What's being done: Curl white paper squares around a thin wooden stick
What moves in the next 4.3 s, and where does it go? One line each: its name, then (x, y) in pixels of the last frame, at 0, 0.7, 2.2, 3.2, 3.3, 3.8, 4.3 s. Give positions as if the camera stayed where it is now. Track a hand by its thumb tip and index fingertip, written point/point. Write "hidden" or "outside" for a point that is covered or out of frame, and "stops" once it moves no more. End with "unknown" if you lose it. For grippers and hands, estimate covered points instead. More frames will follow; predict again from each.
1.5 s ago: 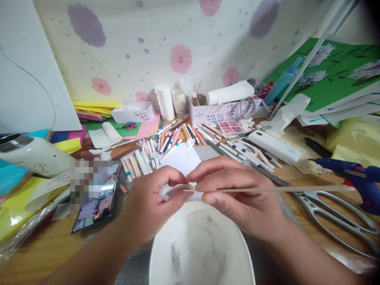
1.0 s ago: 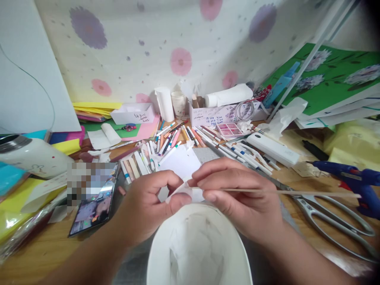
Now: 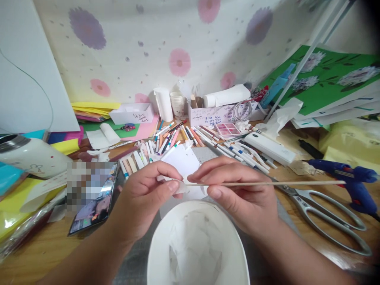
thin wooden stick: (264, 184) (267, 185) (264, 178) (259, 176) stops
white paper square: (178, 184) (182, 191) (185, 195) (180, 204) stops
left hand: (177, 182)/(179, 182) (183, 188)/(183, 196) (181, 194)/(188, 199) (182, 194)/(186, 198) (183, 194)/(186, 198) (180, 191)/(184, 196) (179, 191)/(185, 196)
right hand: (203, 193)/(200, 191) (204, 195)/(200, 192) (207, 197)/(204, 198) (204, 193)/(201, 193) (205, 192)/(202, 193) (206, 195)/(202, 194) (201, 195)/(200, 197)

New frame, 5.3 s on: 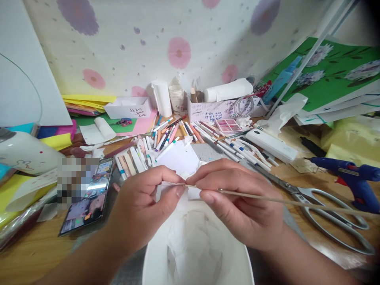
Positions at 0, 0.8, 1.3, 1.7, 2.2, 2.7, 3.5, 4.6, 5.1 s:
thin wooden stick: (273, 199) (276, 202) (279, 197) (278, 205) (287, 196) (286, 205) (286, 205) (283, 205) (280, 211)
right hand: (199, 198)/(191, 198) (199, 196)/(193, 198) (202, 195)/(196, 199) (201, 197)/(195, 200) (202, 198)/(199, 200) (199, 197)/(193, 200) (200, 197)/(194, 197) (203, 195)/(196, 197) (199, 201)/(191, 202)

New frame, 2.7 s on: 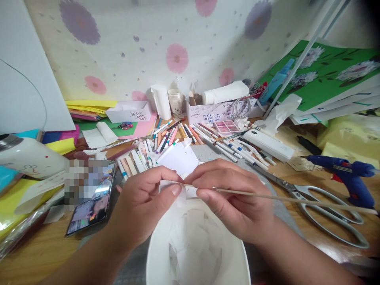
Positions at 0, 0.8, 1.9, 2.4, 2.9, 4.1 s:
thin wooden stick: (273, 198) (272, 197) (270, 198) (267, 203) (271, 196) (264, 200)

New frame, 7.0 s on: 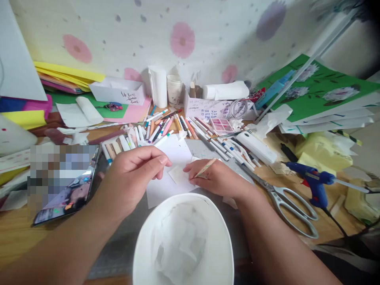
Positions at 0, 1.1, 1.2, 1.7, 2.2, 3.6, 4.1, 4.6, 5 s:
thin wooden stick: (205, 169) (236, 156) (248, 161) (268, 180) (269, 185) (259, 169) (251, 170) (251, 171) (255, 173)
white paper square: (180, 176) (169, 168) (164, 170) (161, 166) (162, 167) (169, 179) (166, 181) (164, 177) (169, 178)
left hand: (164, 159)/(166, 172) (181, 170)/(181, 170) (178, 172)/(177, 175) (174, 171)/(170, 183) (174, 174)/(172, 185) (179, 174)/(177, 176) (180, 173)/(178, 183) (179, 173)/(177, 179) (179, 176)/(178, 177)
right hand: (193, 181)/(191, 186) (206, 166)/(203, 163) (210, 168)/(208, 164) (195, 183)/(194, 180) (197, 187)/(194, 184) (206, 176)/(206, 173) (205, 177)/(203, 175) (195, 181)/(194, 187) (199, 178)/(196, 190)

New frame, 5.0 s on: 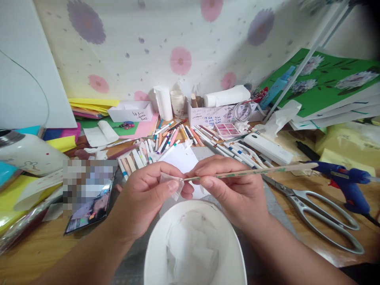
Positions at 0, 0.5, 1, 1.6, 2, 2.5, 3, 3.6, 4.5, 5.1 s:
thin wooden stick: (249, 173) (255, 175) (261, 191) (259, 177) (261, 199) (253, 209) (253, 209) (254, 212) (256, 214) (255, 217)
white paper square: (173, 184) (173, 180) (174, 182) (169, 178) (166, 184) (162, 175) (165, 174) stops
left hand: (182, 182)/(182, 183) (181, 175)/(182, 179) (183, 177)/(181, 178) (182, 175)/(179, 178) (182, 180)/(175, 186) (178, 178)/(170, 190) (176, 176)/(170, 188) (176, 176)/(170, 189) (177, 176)/(172, 188) (180, 178)/(173, 187)
right hand: (198, 181)/(194, 192) (202, 179)/(197, 181) (194, 186)/(187, 190) (201, 177)/(198, 178) (193, 193)/(186, 196) (191, 199)/(183, 207) (190, 200)/(179, 199) (190, 200)/(179, 203) stops

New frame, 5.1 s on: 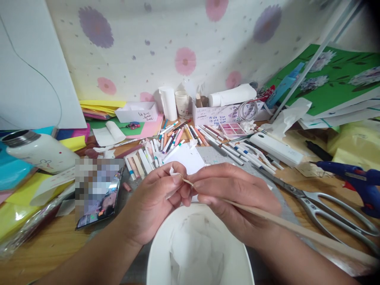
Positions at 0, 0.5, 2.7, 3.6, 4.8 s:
thin wooden stick: (267, 215) (265, 216) hidden (239, 163) (227, 149)
white paper square: (173, 173) (173, 172) (197, 205) hidden hidden
white paper square: hidden hidden (219, 188) (214, 185) (179, 170)
left hand: (187, 176)/(180, 184) (188, 176)/(180, 185) (184, 198)/(174, 212) (182, 169)/(180, 178) (191, 174)/(182, 164)
right hand: (200, 199)/(186, 198) (203, 197)/(188, 197) (371, 230)/(377, 225) (216, 182)/(217, 184) (196, 159)/(197, 163)

